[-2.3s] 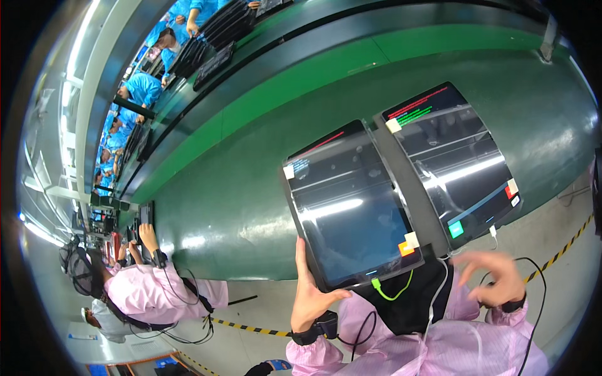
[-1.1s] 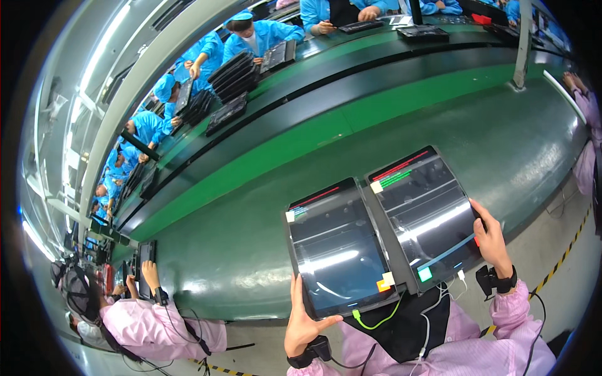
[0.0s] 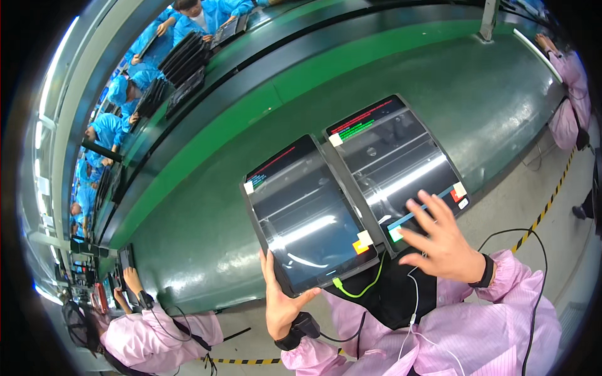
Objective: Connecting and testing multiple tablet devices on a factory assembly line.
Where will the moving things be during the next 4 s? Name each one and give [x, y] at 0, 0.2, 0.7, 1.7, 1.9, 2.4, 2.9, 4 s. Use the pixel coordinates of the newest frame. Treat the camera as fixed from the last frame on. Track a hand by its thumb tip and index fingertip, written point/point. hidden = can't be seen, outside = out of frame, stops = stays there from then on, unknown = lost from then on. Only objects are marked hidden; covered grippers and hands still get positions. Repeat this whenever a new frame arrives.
white earphone cable: [415, 296] [415, 296] [415, 296] [447, 272] [461, 264] [463, 267] [454, 272] [379, 330]
left hand: [321, 293]/[268, 249] [321, 291]/[268, 250] [322, 291]/[269, 249] [397, 266]/[376, 228] [397, 258]/[380, 221] [402, 256]/[392, 229] [412, 254]/[376, 220] [328, 282]/[269, 265]
right hand: [406, 262]/[406, 230] [421, 220]/[429, 184] [421, 191]/[425, 167] [428, 249]/[432, 250] [429, 252]/[433, 253] [428, 254]/[434, 255] [428, 251]/[431, 255] [347, 296]/[360, 294]

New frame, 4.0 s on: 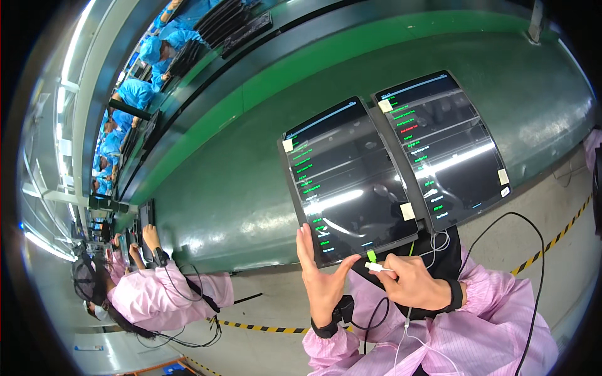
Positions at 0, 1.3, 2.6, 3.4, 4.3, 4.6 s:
white earphone cable: [408, 315] [475, 280] [484, 266] [438, 303] [399, 317] [401, 324]
green cable: [373, 257] [479, 223] [473, 224] [478, 232] stops
left hand: [357, 256]/[298, 230] [368, 129]/[337, 102] [425, 133]/[381, 79] [349, 122]/[309, 89] [318, 127]/[291, 113] [316, 126]/[292, 113]
right hand: [375, 273]/[389, 273] [473, 242]/[489, 255] [471, 231]/[493, 242] [414, 277]/[417, 282] [370, 270]/[373, 278] [370, 269]/[371, 278]

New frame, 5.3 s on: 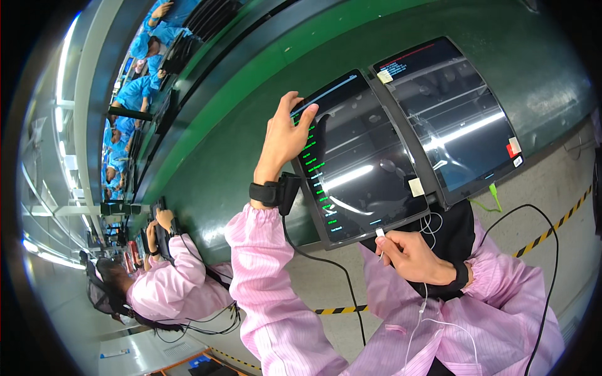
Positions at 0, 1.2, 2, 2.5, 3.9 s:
white earphone cable: [424, 296] [427, 264] [426, 259] stops
left hand: [316, 107]/[292, 92] [346, 227]/[311, 198] [333, 226]/[314, 200] [335, 224]/[313, 198] [340, 228]/[313, 198]
right hand: [377, 242]/[379, 253] [434, 271]/[427, 271] [528, 149]/[520, 131] [518, 104]/[498, 100] [520, 107]/[511, 106]

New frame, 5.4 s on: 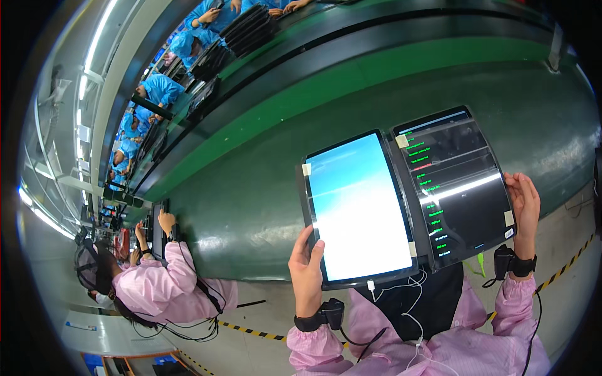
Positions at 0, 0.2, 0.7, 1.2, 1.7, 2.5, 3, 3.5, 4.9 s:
black tablet with yellow tabs: [357, 209] [357, 209] [357, 209] [357, 209] [357, 209] [357, 209] [357, 209] [358, 211] [43, 216]
dark foam tray: [409, 199] [409, 199] [409, 199] [409, 199] [409, 199] [409, 199] [409, 199] [399, 198] [164, 211]
white earphone cable: [412, 314] [412, 314] [412, 314] [412, 314] [412, 314] [412, 314] [412, 314] [425, 340] [388, 311]
green cable: [480, 267] [480, 267] [480, 267] [480, 267] [480, 267] [475, 264] [479, 272] [389, 291] [367, 242]
left hand: [321, 242]/[312, 226] [320, 242]/[312, 227] [318, 243]/[312, 228] [326, 255]/[313, 230] [326, 265]/[312, 238] [462, 260]/[417, 232] [430, 277]/[376, 252] [354, 279]/[298, 259] [275, 280]/[254, 278]
right hand: [523, 178]/[515, 175] [523, 178]/[515, 175] [523, 178]/[515, 176] [524, 177]/[516, 176] [521, 178]/[514, 176] [472, 267]/[469, 271] [477, 283]/[476, 287] [371, 300]/[384, 296] [354, 246]/[370, 253]

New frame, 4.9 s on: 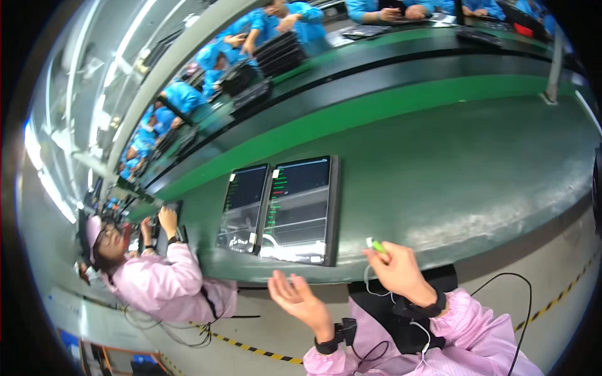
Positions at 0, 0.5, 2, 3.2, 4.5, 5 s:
white earphone cable: [400, 308] [437, 259] [432, 232] stops
green cable: [381, 250] [465, 222] [454, 217] [457, 218] stops
left hand: [291, 281]/[269, 278] [402, 162]/[409, 160] [395, 152]/[408, 155] [400, 153]/[412, 155] [404, 153]/[418, 158] [404, 152]/[419, 158]
right hand: [369, 253]/[382, 261] [443, 177]/[448, 183] [420, 167]/[414, 171] [421, 165]/[415, 171] stops

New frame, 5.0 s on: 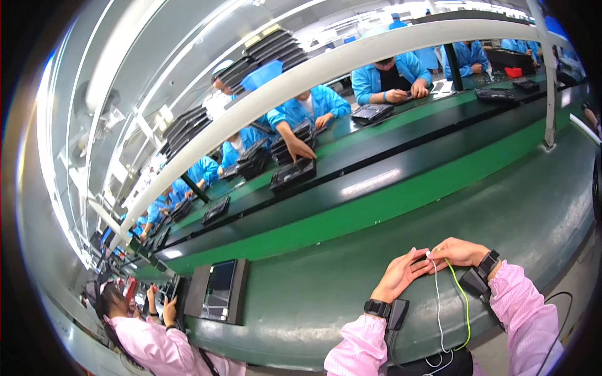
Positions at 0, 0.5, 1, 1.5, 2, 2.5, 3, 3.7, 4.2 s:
left hand: [412, 249]/[427, 251] [410, 249]/[424, 252] [410, 250]/[424, 251] [411, 249]/[426, 251] [411, 249]/[426, 251] [410, 249]/[425, 251] [406, 241]/[414, 237] outside outside

